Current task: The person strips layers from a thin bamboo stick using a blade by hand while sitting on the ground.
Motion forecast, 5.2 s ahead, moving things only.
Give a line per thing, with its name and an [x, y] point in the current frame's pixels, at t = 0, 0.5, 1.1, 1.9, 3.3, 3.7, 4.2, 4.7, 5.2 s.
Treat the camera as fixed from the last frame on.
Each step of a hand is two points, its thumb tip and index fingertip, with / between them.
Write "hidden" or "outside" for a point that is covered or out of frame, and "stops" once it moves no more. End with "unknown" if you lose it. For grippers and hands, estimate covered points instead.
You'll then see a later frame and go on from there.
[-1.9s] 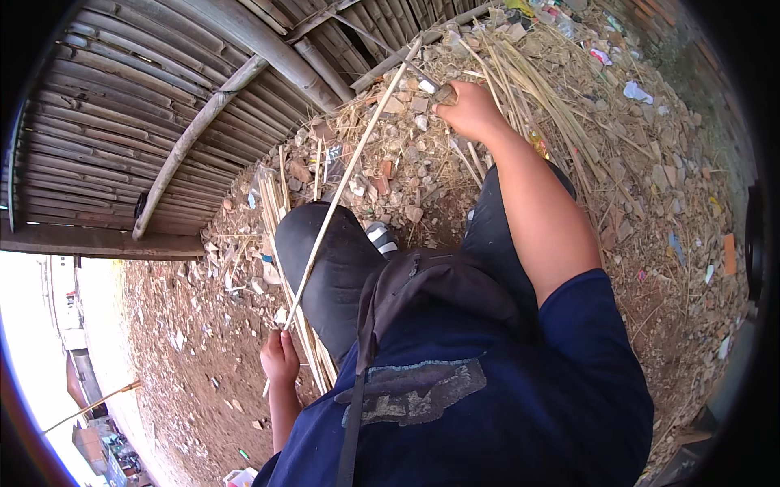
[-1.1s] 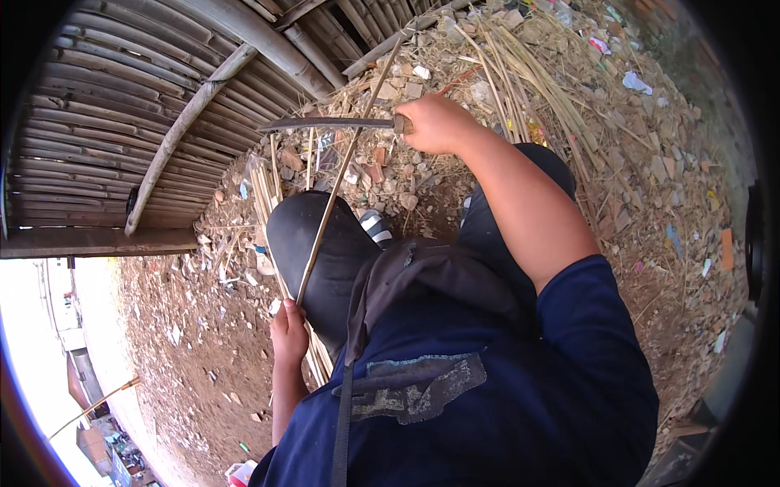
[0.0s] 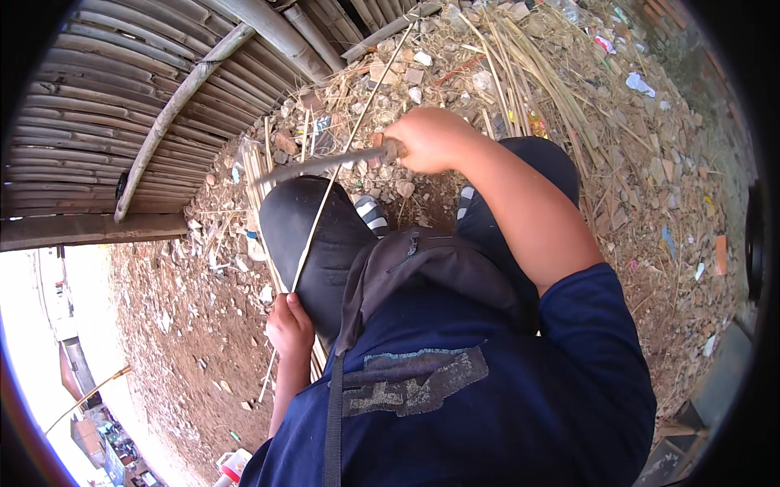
machete with wooden handle: [334, 161] [340, 133] [348, 108] [341, 120] [323, 173] [365, 78] [371, 67] [386, 52] [390, 38]
right hand: [413, 155]/[403, 152] [417, 141]/[406, 135] [417, 129]/[410, 118] [413, 135]/[409, 133] [402, 162]/[394, 156] [425, 110]/[420, 105] [427, 106]/[427, 100] [439, 90]/[438, 87] [437, 84]/[436, 76]

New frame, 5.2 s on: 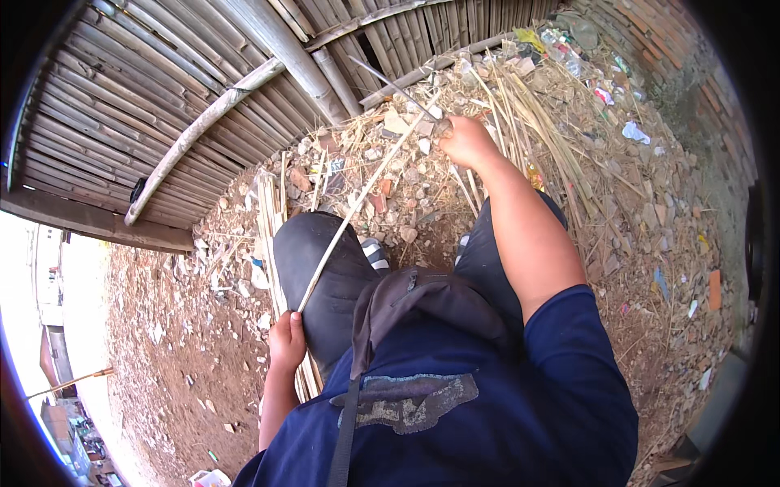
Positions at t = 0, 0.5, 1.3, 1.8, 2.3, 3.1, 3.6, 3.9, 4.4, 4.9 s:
machete with wooden handle: [403, 94] [387, 125] [373, 136] [382, 122] [379, 131] [342, 190] [437, 95] [494, 48] [614, 118] [602, 241]
thin bamboo stick: [334, 243] [331, 243] [335, 245] [332, 250] [334, 245] [341, 236] [310, 233] [252, 238] [277, 266] hidden
left hand: [296, 312]/[296, 326] [297, 311]/[297, 324] [296, 312]/[293, 328] [296, 310]/[292, 324] [295, 311]/[290, 326] [295, 311]/[291, 325] [279, 313]/[279, 328] [254, 317]/[261, 326] [294, 318]/[279, 316] [306, 327]/[284, 325]
right hand: [442, 139]/[442, 131] [430, 160]/[431, 155] [426, 171]/[427, 164] [434, 163]/[435, 152] [428, 164]/[430, 153] [414, 196]/[414, 189] [449, 129]/[457, 125] [479, 102]/[491, 107] [591, 176]/[599, 183] [582, 279]/[587, 283]

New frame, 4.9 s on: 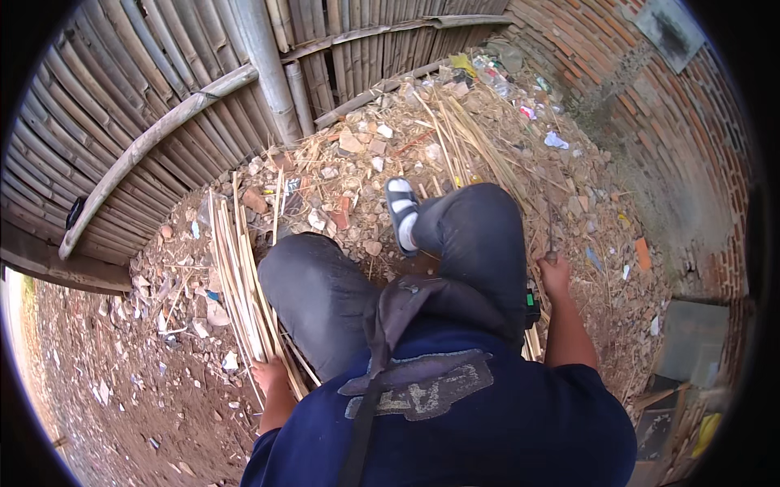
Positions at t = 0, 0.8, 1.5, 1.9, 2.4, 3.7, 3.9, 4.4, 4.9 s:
machete with wooden handle: [550, 228] [495, 261] [491, 266] [494, 261] [539, 241] [542, 250] [571, 215] [585, 179] [397, 212]
long flat bamboo stick: hidden hidden hidden hidden hidden [452, 195] [449, 196] [385, 138] [397, 197]
left hand: [277, 359]/[252, 362] [280, 386]/[269, 388] [285, 388]/[281, 391] [288, 376]/[287, 379] [283, 354]/[285, 356] [379, 168]/[377, 141] [354, 170]/[347, 150] [291, 222]/[260, 234] [328, 308]/[313, 319]
right hand: [539, 260]/[542, 263] [487, 284]/[493, 281] [492, 288]/[496, 283] [491, 285]/[495, 280] [542, 275]/[541, 267] [573, 291]/[568, 278] [586, 255]/[585, 244] [572, 224]/[577, 220] [452, 229]/[461, 216]

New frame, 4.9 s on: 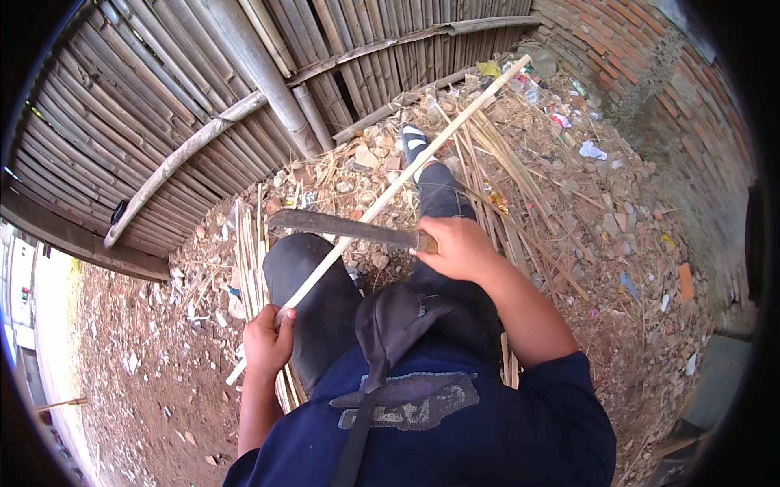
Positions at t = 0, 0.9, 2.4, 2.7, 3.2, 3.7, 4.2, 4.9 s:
machete with wooden handle: [360, 230] [352, 180] [314, 209] [311, 221] [316, 212] [327, 178] [352, 166] [314, 229]
long flat bamboo stick: [370, 215] [337, 232] [322, 203] [322, 209] [316, 211] [316, 232] stops
left hand: [292, 311]/[282, 319] [288, 325]/[284, 334] [281, 321]/[281, 338] [283, 321]/[280, 338] [280, 320]/[280, 335] [279, 324]/[278, 342] [280, 328]/[274, 347] [278, 331]/[274, 348]
right hand: [418, 250]/[430, 236] [400, 213]/[403, 205] [371, 220]/[378, 196] [367, 217]/[368, 197] [375, 223]/[375, 211] [376, 199]/[377, 188] [390, 196]/[396, 186] [373, 224]/[373, 213]

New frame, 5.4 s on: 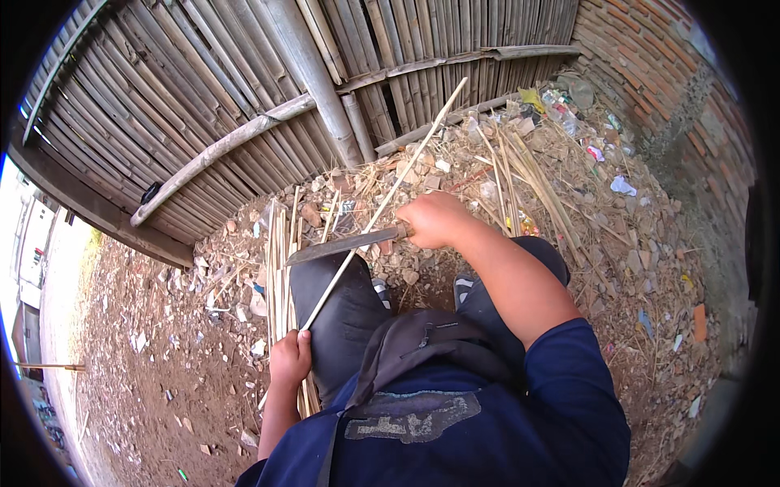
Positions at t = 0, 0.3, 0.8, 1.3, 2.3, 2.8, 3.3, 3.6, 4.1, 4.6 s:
machete with wooden handle: [353, 242] [379, 188] [401, 169] [405, 171] [392, 187] [377, 188] [400, 175] [395, 184] [400, 172] [378, 206]
left hand: [306, 331]/[300, 346] [307, 330]/[299, 345] [306, 330]/[295, 345] [308, 328]/[298, 344] [317, 321]/[312, 336] [308, 328]/[302, 342] stops
right hand: [411, 238]/[416, 226] [432, 214]/[432, 207] [443, 204]/[443, 197] [445, 210]/[448, 201] [434, 219]/[439, 198] [423, 216]/[425, 204] [441, 208]/[440, 201] [431, 215]/[437, 207] [436, 209]/[439, 203] [429, 227]/[432, 218]

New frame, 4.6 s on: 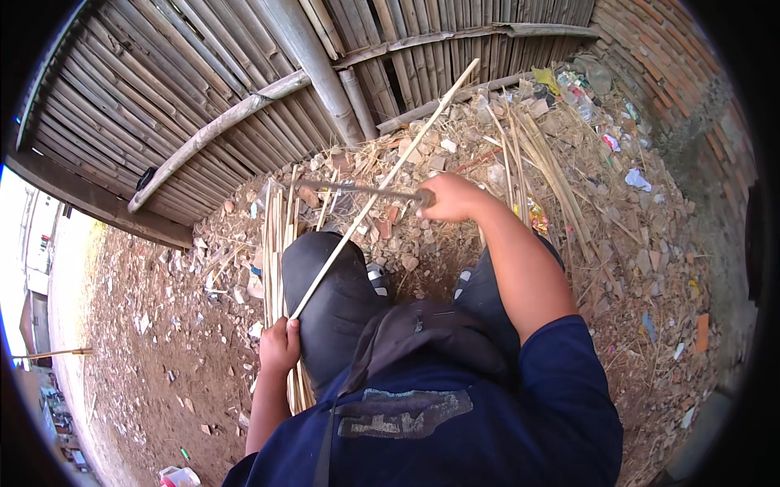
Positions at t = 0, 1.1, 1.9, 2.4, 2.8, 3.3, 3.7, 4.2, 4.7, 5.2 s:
machete with wooden handle: [369, 191] [375, 178] [356, 214] [363, 196] [375, 166] [391, 147] [362, 207] [371, 192] [362, 202] [363, 213]
long flat bamboo stick: [355, 225] [357, 228] [353, 241] [354, 239] [351, 219] [340, 223] [353, 230] [359, 238] stops
left hand: [295, 319]/[288, 334] [296, 324]/[288, 338] [293, 326]/[284, 341] [292, 325]/[284, 340] [291, 323]/[287, 337] [289, 322]/[287, 336] [295, 336]/[290, 350] stops
right hand: [424, 216]/[429, 205] [428, 214]/[432, 207] [424, 219]/[426, 211] [424, 214]/[428, 202] [422, 206]/[429, 194] [427, 189]/[434, 182] [428, 217]/[427, 207] [432, 215]/[435, 206] [432, 212]/[434, 206] [429, 218]/[435, 211]

